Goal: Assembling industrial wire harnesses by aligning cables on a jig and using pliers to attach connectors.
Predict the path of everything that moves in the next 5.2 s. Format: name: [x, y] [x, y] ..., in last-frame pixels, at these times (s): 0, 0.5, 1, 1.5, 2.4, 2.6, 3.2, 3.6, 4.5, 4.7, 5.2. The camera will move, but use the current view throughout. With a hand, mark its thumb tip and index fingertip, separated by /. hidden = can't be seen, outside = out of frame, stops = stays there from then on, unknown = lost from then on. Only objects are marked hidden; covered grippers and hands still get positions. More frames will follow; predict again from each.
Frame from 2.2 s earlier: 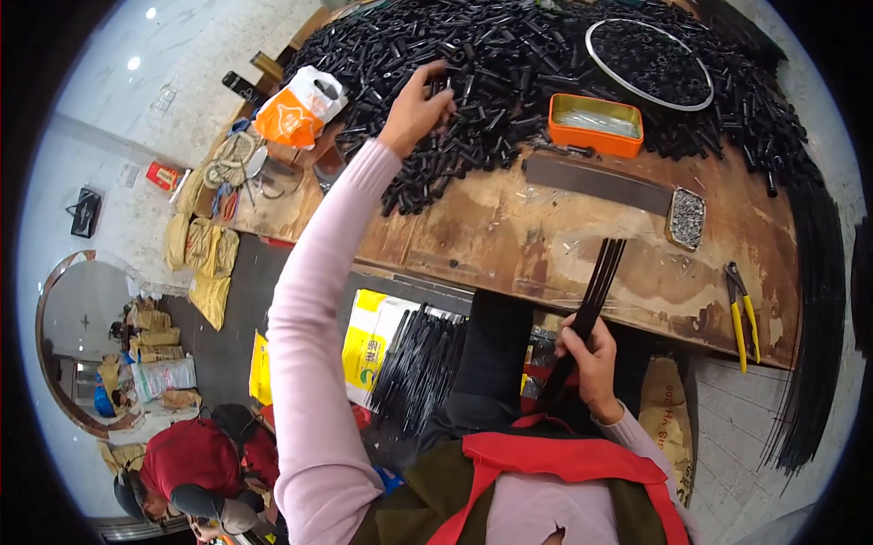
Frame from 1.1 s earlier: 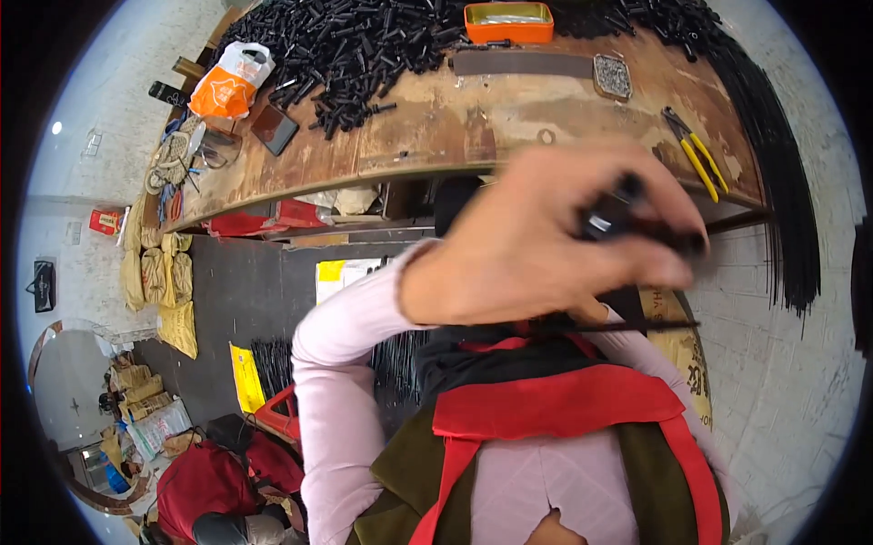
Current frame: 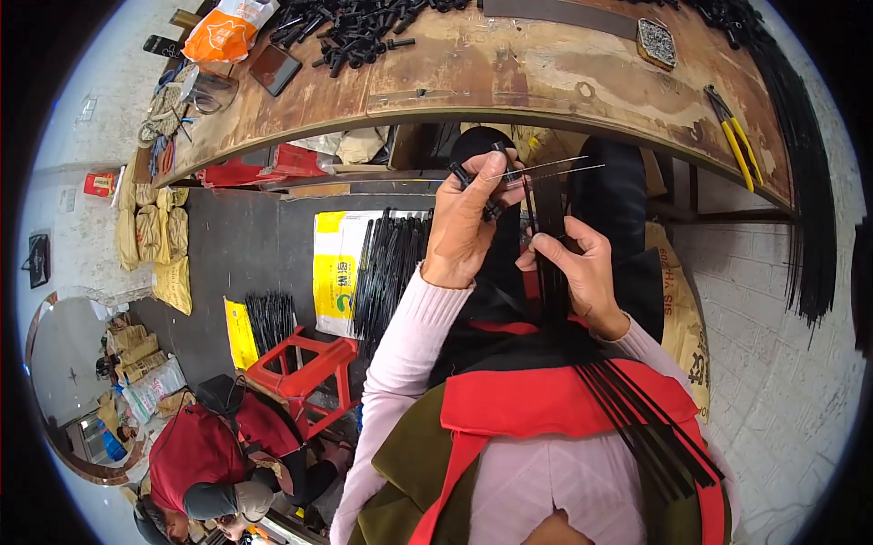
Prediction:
black plastic sleeve connector: [472, 188] [469, 189] [468, 191] [470, 203] [479, 209] [481, 212] [485, 212] [484, 214] [498, 218] stops
black plastic tube connector: [499, 153] [502, 150] [505, 159] [507, 157] [513, 160] [517, 162] [520, 163] [515, 165] [525, 163] [524, 165] [516, 169]
left hand: [494, 159]/[503, 158] [497, 161]/[498, 141] [498, 166]/[501, 158] [508, 189]/[493, 179] [510, 184]/[506, 161] [512, 185]/[513, 162] [515, 185]/[512, 158] [510, 186]/[512, 161] [519, 186]/[531, 170] [512, 188]/[525, 167] [506, 187]/[534, 184]
right hand: [536, 237]/[531, 232] [535, 235]/[531, 232] [531, 237]/[527, 229] [531, 234]/[528, 226] [540, 218]/[531, 211] [541, 218]/[528, 210] [542, 225]/[534, 216] [541, 221]/[528, 211] [545, 227]/[541, 218] [547, 228]/[543, 221] [540, 230]/[531, 216]

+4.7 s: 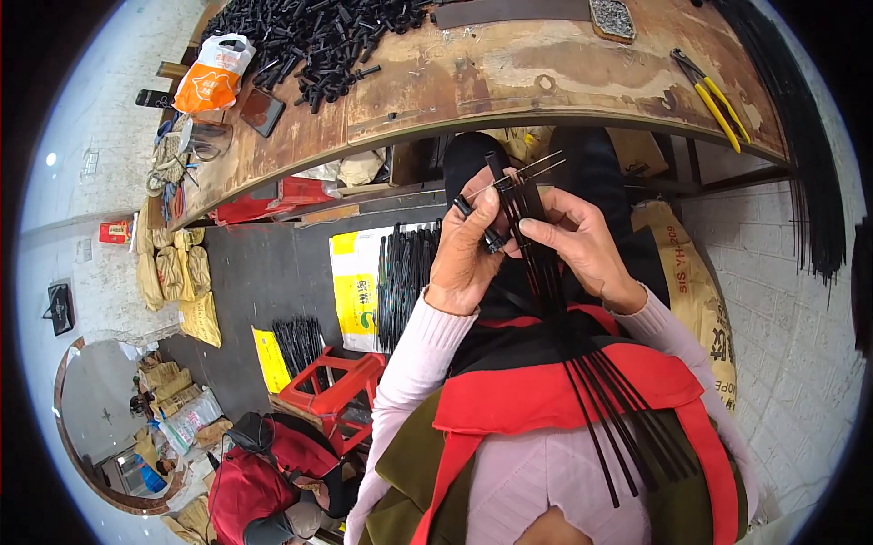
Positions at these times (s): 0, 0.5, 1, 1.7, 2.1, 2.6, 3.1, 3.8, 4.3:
black plastic sleeve connector: [477, 222] [473, 226] [470, 231] [489, 157] stops
left hand: [485, 193]/[499, 169] [478, 192]/[510, 184] [479, 204]/[506, 190] [455, 155]/[473, 129] [487, 166]/[485, 137] [481, 159]/[483, 127] [481, 177]/[467, 141] [485, 193]/[450, 153] [490, 195]/[473, 151]
right hand: [525, 225]/[523, 219] [520, 228]/[512, 215] [517, 229]/[499, 216] [524, 226]/[506, 199] [520, 225]/[503, 194] [521, 219]/[503, 197] stops

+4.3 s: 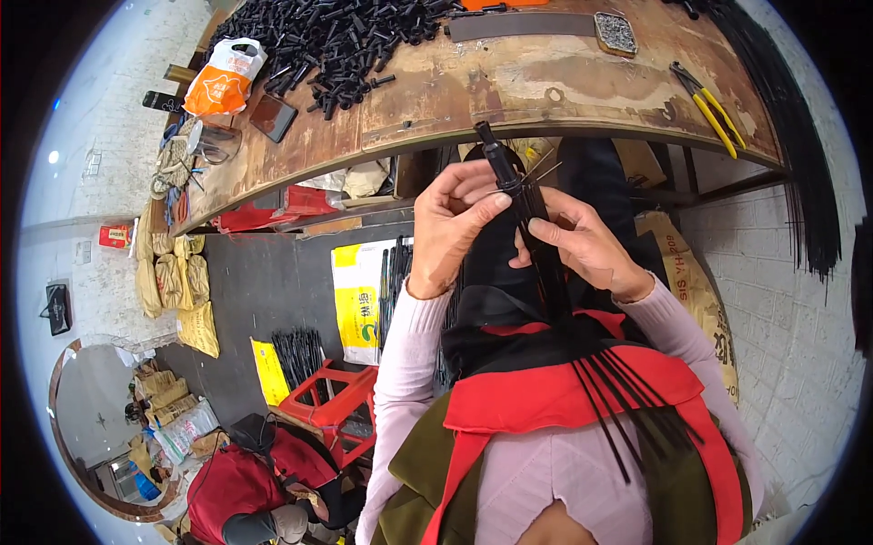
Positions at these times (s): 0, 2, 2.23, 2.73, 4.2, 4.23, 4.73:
bundle of thin black rods: [551, 283] [516, 267] [499, 255] [502, 260] [503, 242] [503, 239] [505, 247]
black plastic sleeve connector: [499, 161] [430, 170] [448, 138] [468, 145] [488, 132] [484, 132] [477, 127]
left hand: [506, 201]/[489, 159] [453, 204]/[454, 166] [440, 173]/[452, 147] [501, 204]/[481, 185] [525, 191]/[514, 177] [521, 189]/[509, 175] [506, 188]/[497, 174]
right hand: [533, 221]/[510, 204] [487, 222]/[479, 212] [501, 212]/[498, 196] [507, 219]/[504, 208] [561, 137]/[516, 100] [565, 158]/[530, 124] [515, 201]/[516, 184]

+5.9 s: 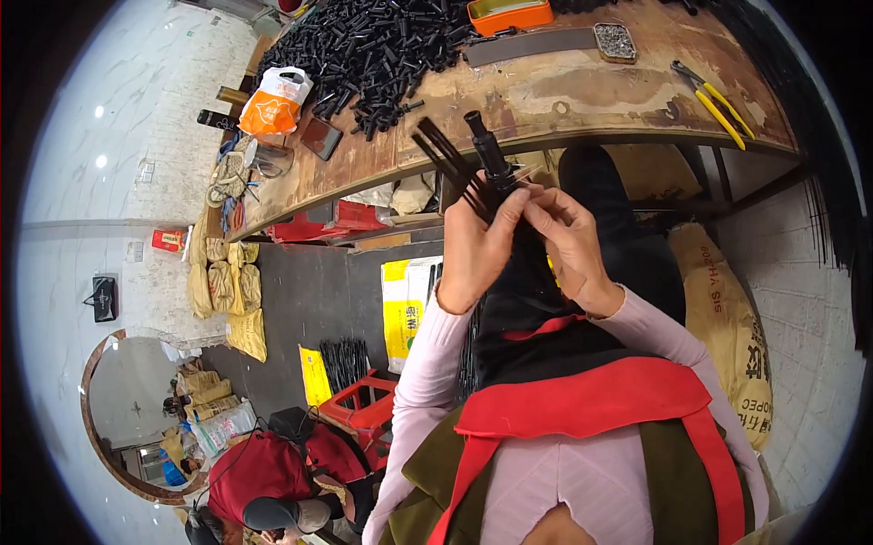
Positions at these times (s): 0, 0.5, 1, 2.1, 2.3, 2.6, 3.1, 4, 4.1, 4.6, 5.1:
bundle of thin black rods: [518, 245] [525, 233] [552, 219] [551, 239] [554, 233] [551, 234] [546, 226] [533, 230] [530, 228] [531, 230] [543, 233]
black plastic sleeve connector: [487, 149] [490, 157] [541, 160] [558, 177] [558, 163] [562, 171] [553, 164] [537, 174] [533, 165] [536, 162] [551, 159]
yellow-handled pliers: [713, 101] [713, 101] [709, 85] [641, 234] [644, 223] [639, 245] [631, 241] [621, 254] [615, 238] [605, 236] [627, 217]
left hand: [522, 191]/[527, 184] [528, 199]/[539, 193] [579, 206]/[582, 187] [589, 233]/[600, 203] [590, 227]/[596, 190] [580, 220]/[592, 184] [570, 211]/[592, 188] [559, 223]/[581, 199] [557, 219]/[578, 197] [556, 216]/[568, 221] [571, 212]/[577, 214]
right hand: [529, 207]/[522, 203] [536, 224]/[519, 223] [711, 104]/[709, 99] [635, 278]/[623, 235] [642, 262]/[642, 218] [643, 286]/[630, 259] [644, 281]/[641, 247] [637, 302]/[615, 277] [635, 271]/[621, 233] [610, 248]/[629, 274] [622, 233]/[656, 248]

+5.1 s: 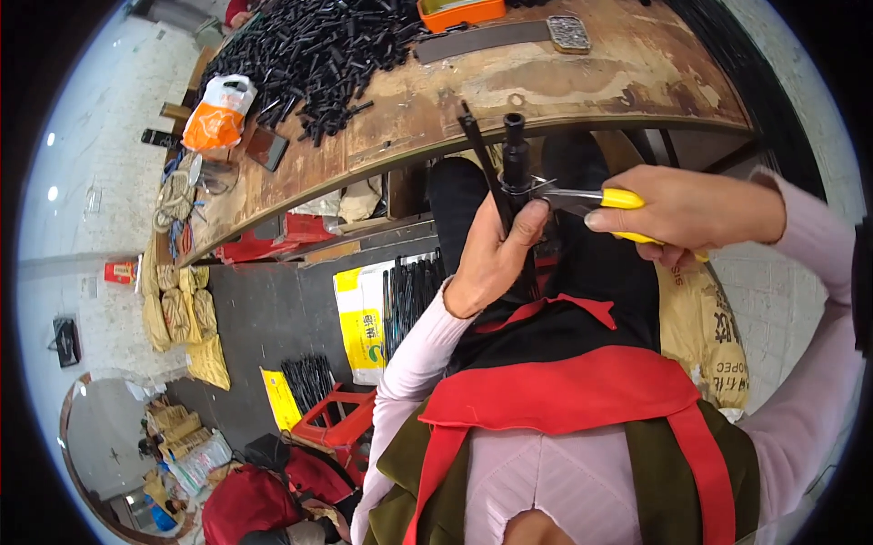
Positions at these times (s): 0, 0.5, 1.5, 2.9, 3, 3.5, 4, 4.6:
bundle of thin black rods: [511, 229] [492, 213] [507, 218] [492, 229] [493, 227] [496, 232] [467, 196] [482, 194]
black plastic sleeve connector: [516, 153] [481, 142] [509, 151] [497, 173] [497, 171] [505, 182] [455, 156] [484, 156]
yellow-handled pliers: [607, 207] [580, 195] [587, 195] [585, 220] [584, 216] [584, 236] [595, 122] [571, 24]
left hand: [539, 206]/[543, 207] [511, 182]/[511, 180] [540, 202]/[537, 178] [532, 219]/[538, 192] [528, 216]/[532, 193] [537, 231]/[532, 207] [507, 195]/[505, 169] [522, 181]/[526, 171]
right hand: [595, 223]/[627, 235] [592, 206]/[558, 155] [599, 217]/[584, 159] [606, 254]/[595, 216] [596, 235]/[589, 203] [585, 253]/[598, 272] [603, 128]/[595, 109] [577, 34]/[578, 28]

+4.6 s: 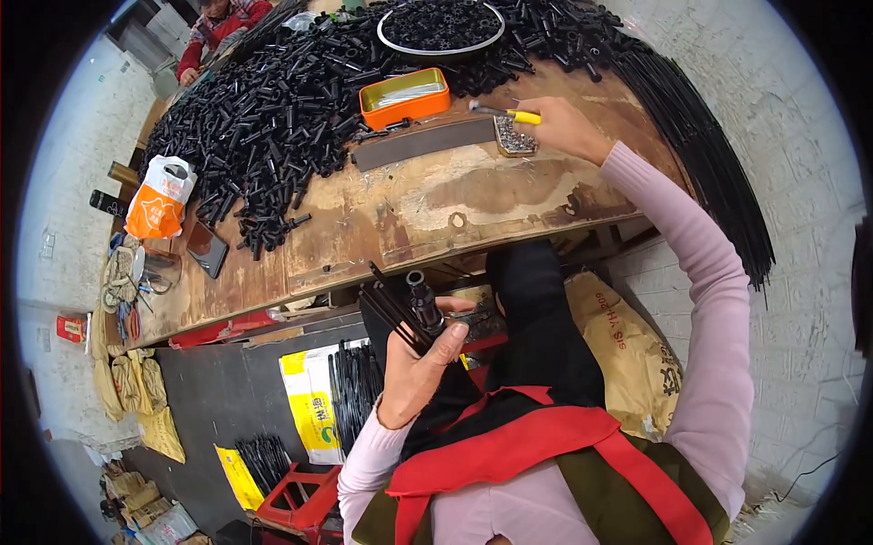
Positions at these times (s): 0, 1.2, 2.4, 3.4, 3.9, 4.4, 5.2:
bundle of thin black rods: [423, 341] [432, 414] [422, 393] [440, 387] [298, 356] [585, 302] [471, 369]
black plastic sleeve connector: [423, 300] [439, 363] [416, 333] [451, 333] [196, 342] [422, 301] hidden
yellow-handled pliers: [516, 116] [530, 402] [510, 378] [538, 374] [543, 196] stops
left hand: [462, 327]/[465, 310] [433, 408]/[472, 345] [408, 374]/[456, 320] [436, 374]/[476, 345] [197, 350]/[219, 310] [391, 304]/[424, 295] [478, 359]/[463, 346]
right hand: [521, 126]/[522, 118] [478, 392]/[484, 375] [509, 369]/[516, 373] [540, 377]/[554, 377] [522, 271]/[515, 238] [684, 332]/[702, 304] [484, 357]/[490, 338]

